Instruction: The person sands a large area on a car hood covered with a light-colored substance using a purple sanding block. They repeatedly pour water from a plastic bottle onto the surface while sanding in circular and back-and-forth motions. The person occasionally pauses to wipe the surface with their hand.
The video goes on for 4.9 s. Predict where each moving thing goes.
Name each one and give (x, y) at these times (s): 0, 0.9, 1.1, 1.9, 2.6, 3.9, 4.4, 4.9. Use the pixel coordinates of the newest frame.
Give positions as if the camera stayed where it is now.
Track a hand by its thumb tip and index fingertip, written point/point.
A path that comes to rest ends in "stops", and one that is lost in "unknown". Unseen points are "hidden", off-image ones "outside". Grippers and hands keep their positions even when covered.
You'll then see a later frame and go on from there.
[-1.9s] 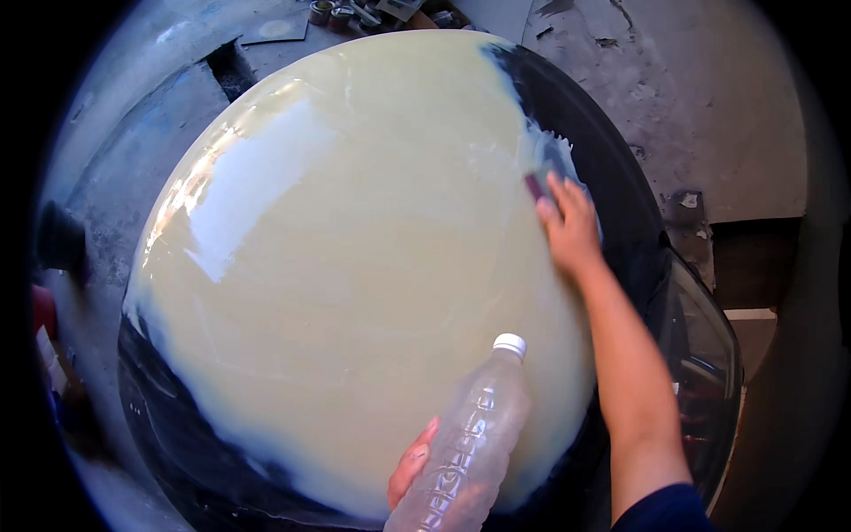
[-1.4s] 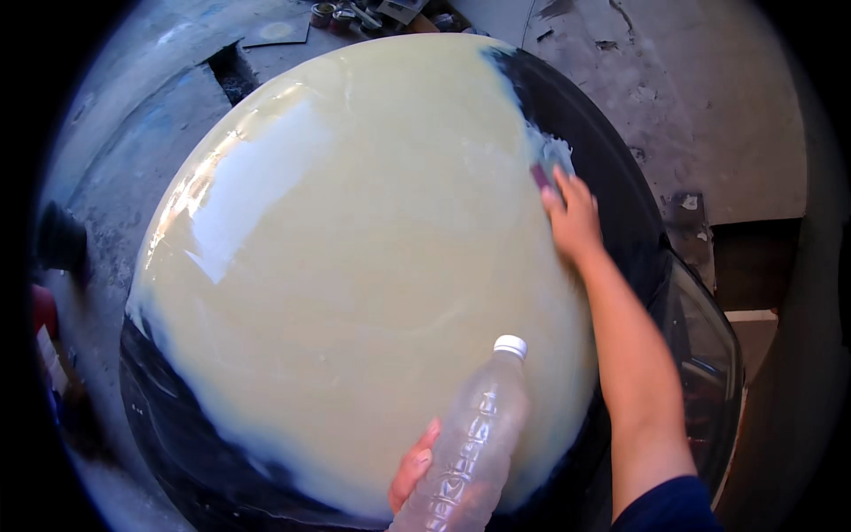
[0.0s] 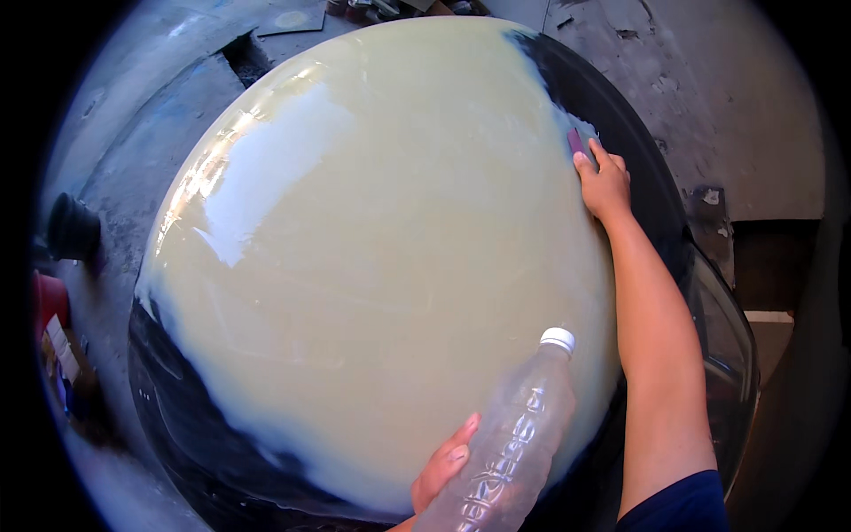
clear plastic water bottle: (513, 442) (500, 444) (511, 443) (500, 448) (503, 449) (473, 472) (235, 467) (197, 459)
sanding block with purple sandpaper: (582, 146) (593, 221) (592, 150) (590, 245) (566, 167) (451, 337) (415, 387) (421, 338)
left hand: (445, 445)/(465, 430) (444, 446)/(462, 420) (456, 447)/(465, 419) (460, 457)/(459, 426) (488, 455)/(453, 413) (505, 463)/(428, 430) (327, 489)/(250, 453) (252, 497)/(195, 426)
right hand: (577, 164)/(590, 148) (587, 232)/(597, 204) (587, 173)/(598, 153) (589, 257)/(599, 227) (555, 193)/(567, 164) (475, 348)/(481, 311) (422, 414)/(427, 376) (405, 374)/(418, 327)

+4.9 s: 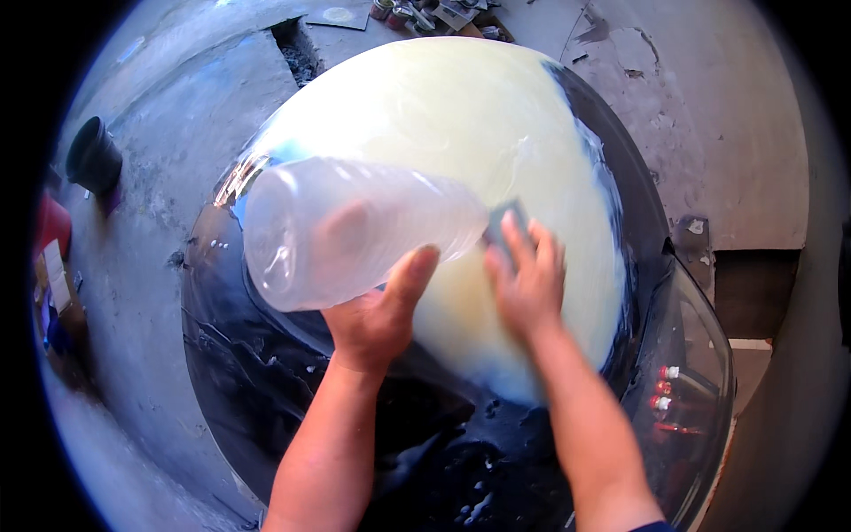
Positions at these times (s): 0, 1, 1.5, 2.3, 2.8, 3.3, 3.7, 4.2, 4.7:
clear plastic water bottle: (356, 230) (332, 204) (312, 202) (298, 211) (293, 222) (276, 232) (255, 234) (270, 222) (307, 195)
sanding block with purple sandpaper: (507, 230) (499, 161) (486, 150) (492, 288) (509, 310) (487, 327) (452, 303) (450, 250) (475, 206)
left hand: (421, 257)/(368, 204) (375, 221)/(331, 186) (357, 218)/(319, 183) (334, 221)/(302, 188) (288, 242)/(277, 193) (241, 260)/(260, 202) (224, 257)/(243, 205) (244, 244)/(264, 199) (317, 210)/(316, 184)
right hand: (489, 259)/(505, 222) (480, 194)/(498, 160) (470, 181)/(487, 148) (476, 306)/(487, 263) (495, 330)/(501, 291) (473, 348)/(470, 309) (457, 336)/(451, 295) (447, 291)/(446, 245) (465, 243)/(480, 202)

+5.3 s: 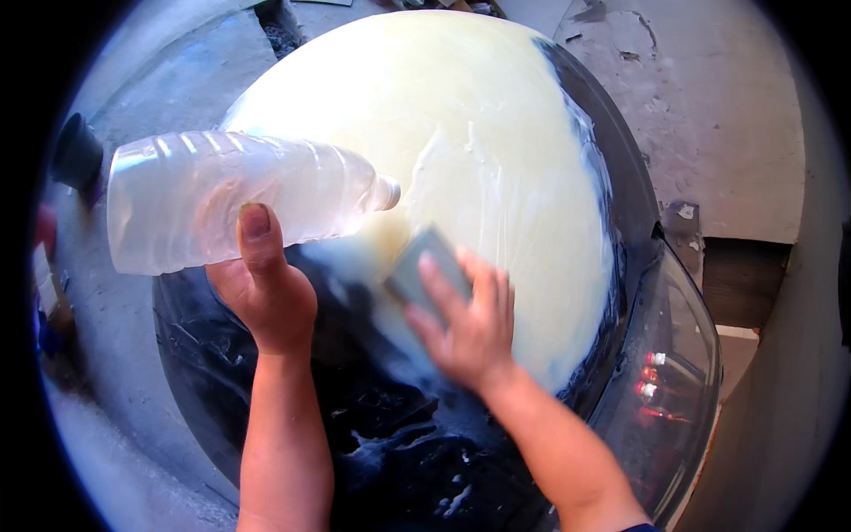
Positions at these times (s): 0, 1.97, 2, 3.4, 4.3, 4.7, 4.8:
clear plastic water bottle: (246, 197) (306, 179) (311, 177) (615, 409) stops
sanding block with purple sandpaper: (428, 271) (544, 374) (563, 376) hidden (572, 439) stops
left hand: (245, 211)/(252, 172) (322, 199)/(299, 156) (325, 199)/(299, 155) (529, 408)/(546, 352) (429, 330)/(415, 249) (488, 216)/(468, 143) (489, 236)/(472, 162)
right hand: (418, 303)/(425, 255) (525, 400)/(557, 368) (548, 397)/(574, 368) (605, 404)/(613, 384) stops

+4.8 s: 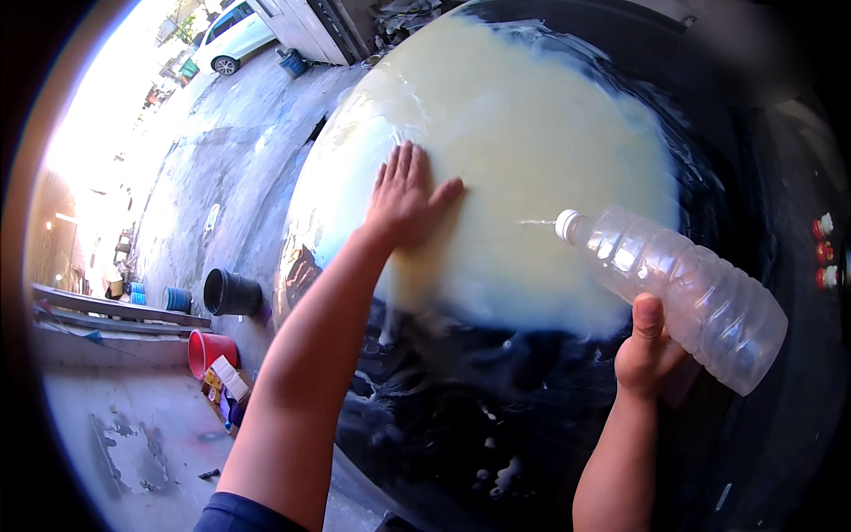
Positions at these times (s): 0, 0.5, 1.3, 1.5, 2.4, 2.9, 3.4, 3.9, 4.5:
clear plastic water bottle: (678, 293) (675, 291) (684, 288) (684, 290) (779, 314) (780, 327) (755, 319) (754, 307) (749, 309)
left hand: (456, 185)/(413, 147) (456, 311)/(416, 243) (576, 322)/(539, 244) (500, 311)/(462, 242) (618, 330)/(633, 261) (673, 222)/(675, 174) (692, 204)/(685, 154) (621, 98)/(583, 62) (565, 123)/(529, 84)
right hand: (646, 299)/(674, 257) (641, 299)/(669, 258) (657, 290)/(676, 253) (656, 291)/(673, 255) (766, 298)/(780, 287) (758, 302)/(783, 297) (738, 293)/(760, 291) (742, 288)/(756, 282) (726, 286)/(757, 279)

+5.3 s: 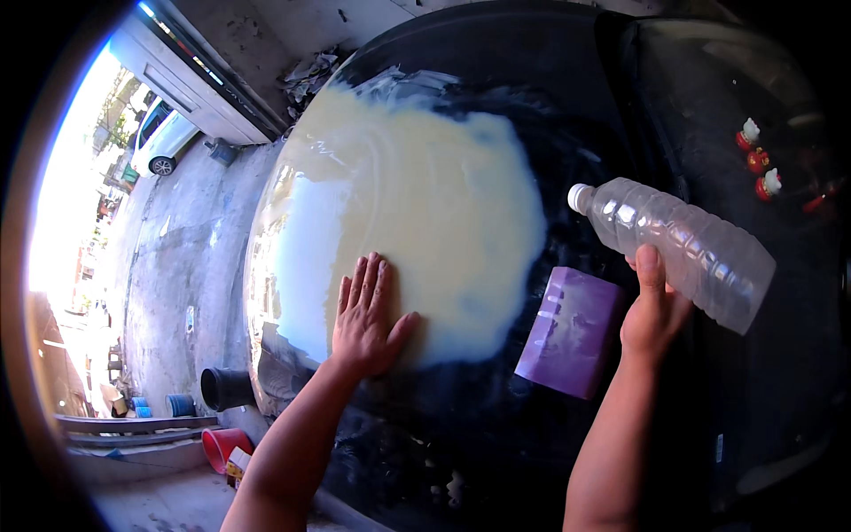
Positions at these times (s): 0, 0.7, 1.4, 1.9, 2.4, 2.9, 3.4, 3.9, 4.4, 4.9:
clear plastic water bottle: (678, 249) (647, 168) (643, 183) (642, 193) (642, 199) (649, 186) (657, 184) (650, 173) (638, 171) (633, 174)
right hand: (647, 249)/(673, 219) (634, 168)/(632, 161) (628, 184)/(640, 168) (606, 192)/(630, 172) (598, 201)/(629, 175) (622, 194)/(643, 168) (647, 193)/(650, 161) (649, 176)/(641, 159) (645, 175)/(638, 156) (635, 177)/(626, 164)

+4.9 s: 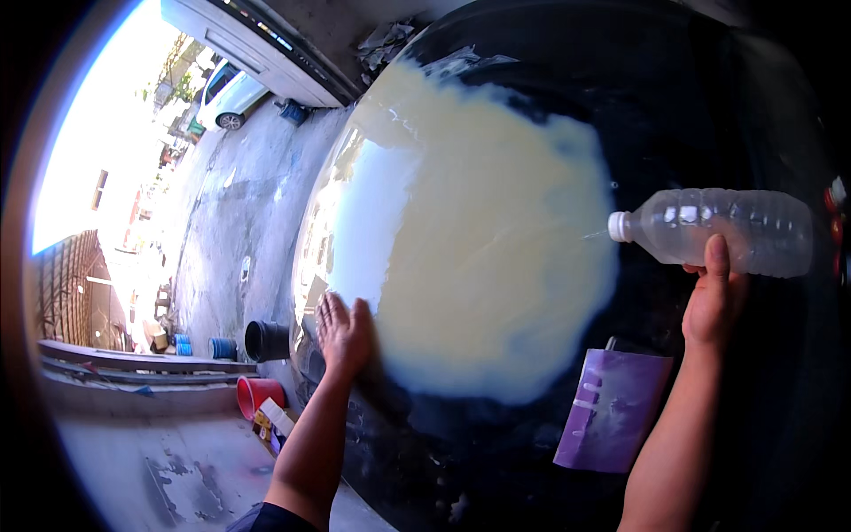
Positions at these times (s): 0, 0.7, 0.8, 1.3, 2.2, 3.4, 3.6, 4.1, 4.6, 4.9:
clear plastic water bottle: (718, 231) (721, 232) (712, 232) (720, 229) (720, 230) (745, 253) (741, 246) (714, 227) (720, 219) (750, 263)
left hand: (370, 304)/(335, 290) (414, 164)/(378, 167) (366, 203)/(346, 198) (482, 228)/(441, 182) (473, 120)/(441, 113) (552, 133)/(530, 99) (426, 145)/(405, 130) (365, 256)/(350, 237) (382, 343)/(350, 310) (380, 331)/(350, 302)
right hand: (721, 240)/(713, 215) (715, 242)/(714, 210) (716, 241)/(715, 211) (714, 237)/(714, 205) (713, 237)/(712, 208) (723, 241)/(744, 223) (715, 239)/(734, 218) (717, 237)/(712, 212) (740, 230)/(722, 207) (768, 273)/(738, 264)

